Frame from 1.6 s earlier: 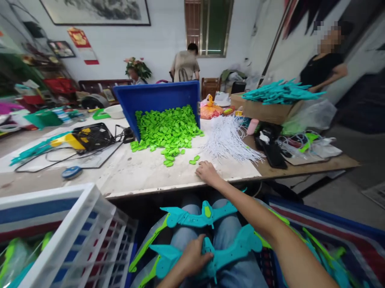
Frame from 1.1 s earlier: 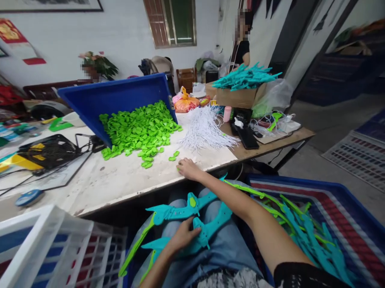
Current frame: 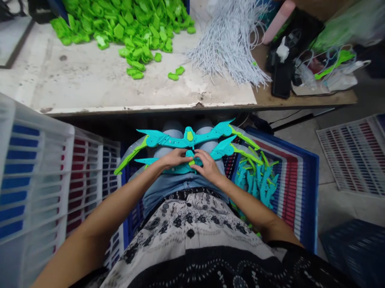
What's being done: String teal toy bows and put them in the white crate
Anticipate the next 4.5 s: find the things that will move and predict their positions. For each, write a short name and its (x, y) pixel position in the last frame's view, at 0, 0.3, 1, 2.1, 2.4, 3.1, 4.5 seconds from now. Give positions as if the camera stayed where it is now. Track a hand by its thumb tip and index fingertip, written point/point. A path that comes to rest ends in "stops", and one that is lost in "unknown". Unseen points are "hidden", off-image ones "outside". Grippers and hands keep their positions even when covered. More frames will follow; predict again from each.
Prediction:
teal toy bow with green tips: (190, 161) (188, 159) (190, 166) (195, 166) (194, 168) (194, 172) (198, 168)
small green plastic cap: (173, 77) (173, 77) (180, 85) (196, 165) (195, 168) (194, 176) (198, 169)
small green plastic cap: (180, 71) (180, 71) (180, 71) (180, 71) (180, 71) (180, 71) (202, 86)
left hand: (195, 159)/(191, 159) (194, 157)/(190, 158) (190, 176)/(192, 155) (196, 156)/(192, 164) (197, 161)/(192, 164) (197, 174)/(190, 174) (189, 128)/(185, 133)
right hand: (191, 165)/(191, 157) (189, 166)/(190, 151) (183, 82)/(181, 83) (197, 172)/(194, 166) (196, 171)/(194, 166) (196, 103)/(194, 103) (203, 88)/(198, 85)

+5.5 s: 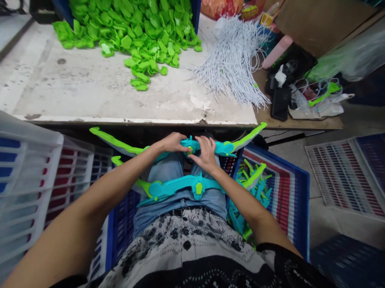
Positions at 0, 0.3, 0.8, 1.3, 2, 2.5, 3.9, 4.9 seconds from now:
teal toy bow with green tips: (199, 186) (199, 186) (197, 189) (193, 186) (204, 191) (192, 180) hidden (187, 187)
teal toy bow with green tips: (191, 146) (190, 148) (190, 157) stops
small green plastic cap: (199, 188) (199, 188) (196, 191) (194, 190) (194, 184) (193, 181) hidden (186, 187)
white string: hidden hidden hidden hidden (252, 152) (246, 145) (208, 199) (208, 199)
left hand: (192, 150)/(184, 147) (189, 154)/(190, 144) (185, 195)/(189, 174) (182, 197)/(174, 191) (224, 187)/(217, 185) (247, 188)/(245, 186) unknown
right hand: (190, 153)/(193, 138) (191, 155)/(190, 143) (217, 83)/(216, 85) (222, 87)/(220, 89) (268, 191)/(266, 191) (265, 189)/(259, 189) (266, 156)/(259, 153) (295, 189)/(288, 187)

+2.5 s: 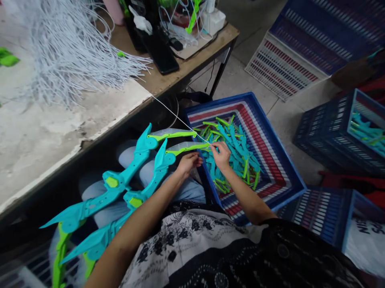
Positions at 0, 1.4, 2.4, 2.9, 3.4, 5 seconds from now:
teal toy bow with green tips: (136, 202) hidden (140, 210) stops
small green plastic cap: (135, 202) hidden (138, 211) stops
white string: (177, 118) (182, 190) stops
white string: hidden hidden (186, 110) (185, 89) (179, 97) (128, 184)
right hand: (211, 145)/(210, 148) (181, 121)/(179, 121) (210, 136)/(211, 135) (198, 126)/(199, 128) (198, 135)/(199, 137) (188, 132)/(183, 125)

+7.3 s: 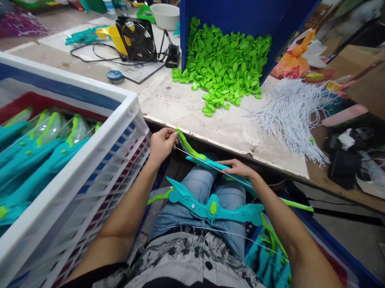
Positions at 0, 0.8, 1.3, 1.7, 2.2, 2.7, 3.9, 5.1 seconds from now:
teal toy bow with green tips: (213, 209) (213, 209) (213, 209) (213, 209) (213, 209) (213, 209) (213, 209) (211, 221)
teal toy bow with green tips: (232, 174) (232, 178) (227, 177) (236, 177) (236, 179) (238, 179) (235, 186) (231, 189)
white string: (232, 176) (228, 180) (222, 172) (262, 177) (261, 177) (261, 178) (241, 201) (216, 216)
left hand: (178, 133)/(177, 136) (179, 141)/(175, 140) (177, 144)/(177, 143) (183, 123)/(181, 128) (182, 128)/(179, 130) (177, 128)/(177, 129) (162, 184)/(164, 185) (170, 225)/(169, 216)
right hand: (223, 172)/(215, 162) (182, 140)/(179, 137) (192, 121)/(193, 124) (178, 137)/(178, 139) (182, 127)/(180, 128) (179, 128)/(176, 127) (185, 152)/(179, 151) (165, 202)/(159, 189)

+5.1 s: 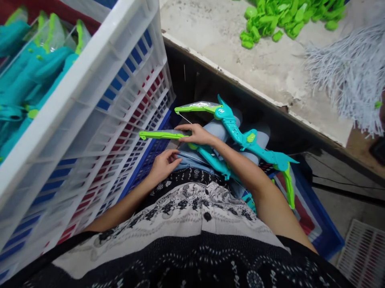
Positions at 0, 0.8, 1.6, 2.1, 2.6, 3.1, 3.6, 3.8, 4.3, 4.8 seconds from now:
teal toy bow with green tips: (220, 166) (225, 164) (227, 170) (226, 174) (224, 174) (221, 158) (223, 154) (223, 156) (231, 161) (229, 166)
white string: hidden (217, 183) (203, 172) (208, 176) (203, 170) (234, 168) (232, 166) (233, 167) (232, 163) (214, 163)
left hand: (182, 159)/(181, 154) (178, 144)/(174, 149) (170, 109)/(172, 112) (171, 108)/(170, 105) (174, 109)/(170, 105) (179, 77)/(185, 85) (180, 73)/(176, 76) (181, 76)/(179, 82) (178, 77)/(180, 79) (187, 92)/(186, 95)
right hand: (180, 140)/(174, 129) (188, 136)/(180, 126) (191, 135)/(186, 126) (188, 133)/(183, 123) (169, 104)/(173, 108) (184, 87)/(183, 93) (182, 78)/(177, 81) (184, 75)/(175, 76) (184, 75)/(177, 80) (188, 88)/(186, 94)

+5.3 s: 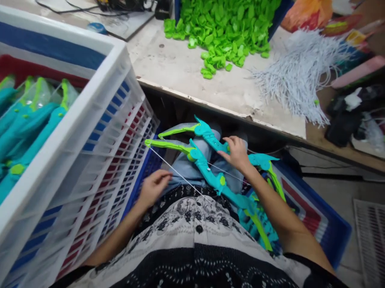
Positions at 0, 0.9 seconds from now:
teal toy bow with green tips: (220, 183) (222, 160)
teal toy bow with green tips: (232, 152) (226, 169)
small green plastic cap: (223, 181) (222, 160)
white string: (196, 189) (218, 135)
white string: (226, 172) (228, 139)
left hand: (170, 174)/(173, 171) (211, 155)/(216, 142)
right hand: (218, 149)/(222, 138) (222, 154)/(220, 153)

